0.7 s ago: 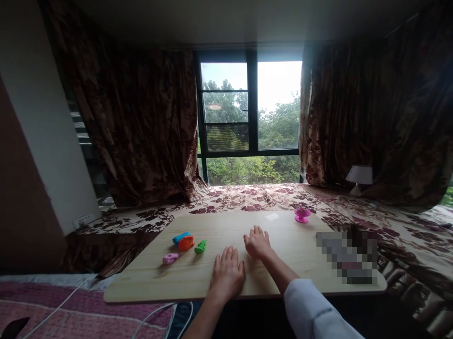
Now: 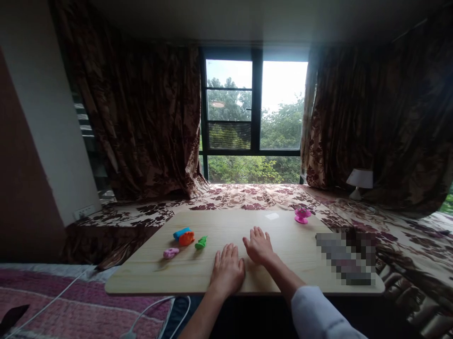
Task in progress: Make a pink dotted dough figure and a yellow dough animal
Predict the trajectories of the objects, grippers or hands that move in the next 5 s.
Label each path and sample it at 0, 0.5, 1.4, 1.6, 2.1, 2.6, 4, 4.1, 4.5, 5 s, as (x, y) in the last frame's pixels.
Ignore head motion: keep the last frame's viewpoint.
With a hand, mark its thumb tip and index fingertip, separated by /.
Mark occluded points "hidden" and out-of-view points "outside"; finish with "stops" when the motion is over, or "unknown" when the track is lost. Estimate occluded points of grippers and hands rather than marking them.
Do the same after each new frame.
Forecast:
right hand: (245, 241)/(249, 232) (251, 276)/(253, 255) (251, 266)/(253, 250) (246, 240)/(249, 232) (254, 274)/(255, 254) (248, 246)/(249, 237) (246, 241)/(248, 233) (245, 238)/(247, 231) (258, 284)/(255, 262) (246, 243)/(247, 235)

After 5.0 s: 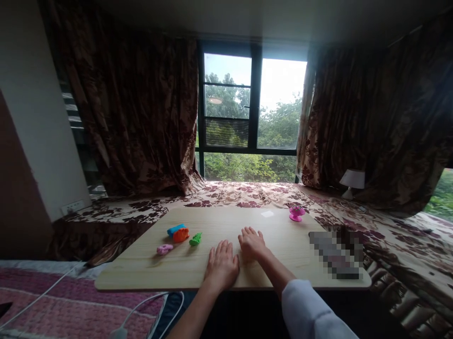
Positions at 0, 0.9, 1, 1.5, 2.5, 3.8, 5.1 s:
right hand: (240, 240)/(241, 232) (240, 241)/(241, 233) (246, 255)/(244, 243) (240, 242)/(243, 234) (240, 239)/(241, 231) (251, 277)/(250, 257) (242, 239)/(245, 231)

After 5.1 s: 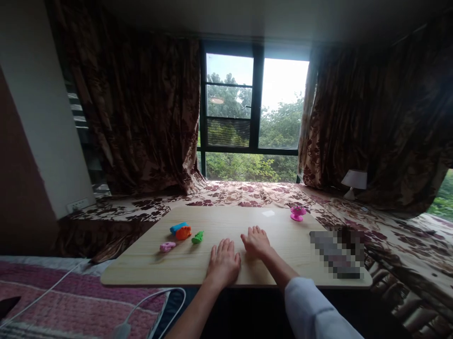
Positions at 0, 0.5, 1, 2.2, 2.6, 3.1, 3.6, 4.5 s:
right hand: (243, 238)/(246, 230) (256, 293)/(254, 266) (244, 237)/(245, 229) (257, 278)/(255, 259) (244, 240)/(247, 231) (254, 287)/(257, 261) unknown

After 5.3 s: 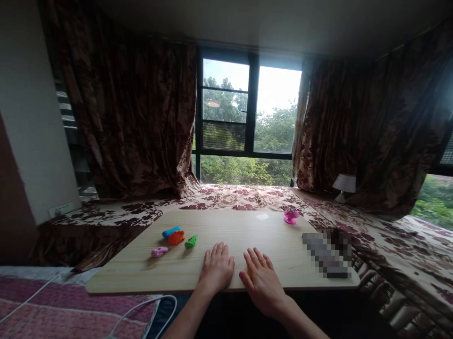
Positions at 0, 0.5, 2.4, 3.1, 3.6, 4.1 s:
yellow dough piece: hidden hidden hidden (244, 252) (249, 273) hidden

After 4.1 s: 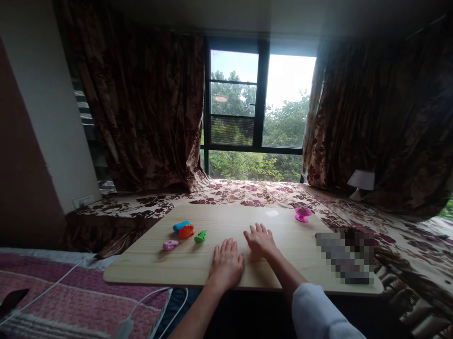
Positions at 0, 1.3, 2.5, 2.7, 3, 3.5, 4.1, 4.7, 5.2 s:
yellow dough piece: hidden (261, 276) hidden hidden (264, 274) (260, 266) (256, 257) (259, 270) (264, 267)
right hand: (248, 239)/(250, 231) (258, 287)/(256, 262) (249, 237)/(251, 228) (248, 242)/(250, 233) (255, 297)/(257, 265) (249, 238)/(251, 230) (250, 257)/(254, 242) (261, 287)/(257, 262) (249, 232)/(250, 225)

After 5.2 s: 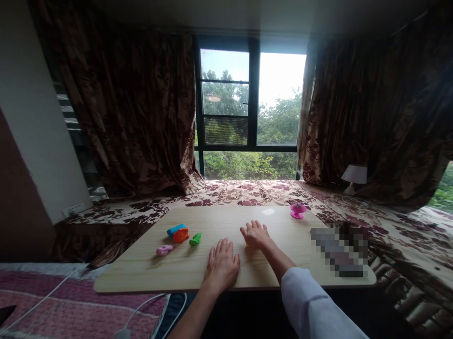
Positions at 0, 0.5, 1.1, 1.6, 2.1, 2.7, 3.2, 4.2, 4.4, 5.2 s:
yellow dough piece: (259, 265) (264, 262) (259, 254) (265, 257) (272, 260) (274, 268) (270, 253) (222, 268) hidden hidden
left hand: (236, 254)/(233, 242) (256, 257)/(258, 252) (254, 257)/(257, 253) (276, 244)/(267, 234) (282, 266)/(272, 247) (282, 274)/(276, 250) (277, 251)/(273, 246) (260, 274)/(254, 250) (254, 245)/(249, 233) (249, 237)/(247, 229)
right hand: (244, 232)/(245, 224) (278, 276)/(266, 248) (272, 262)/(265, 251) (298, 255)/(294, 238) (295, 255)/(292, 244) (295, 255)/(292, 245) (292, 255)/(290, 245) (291, 258)/(289, 249) stops

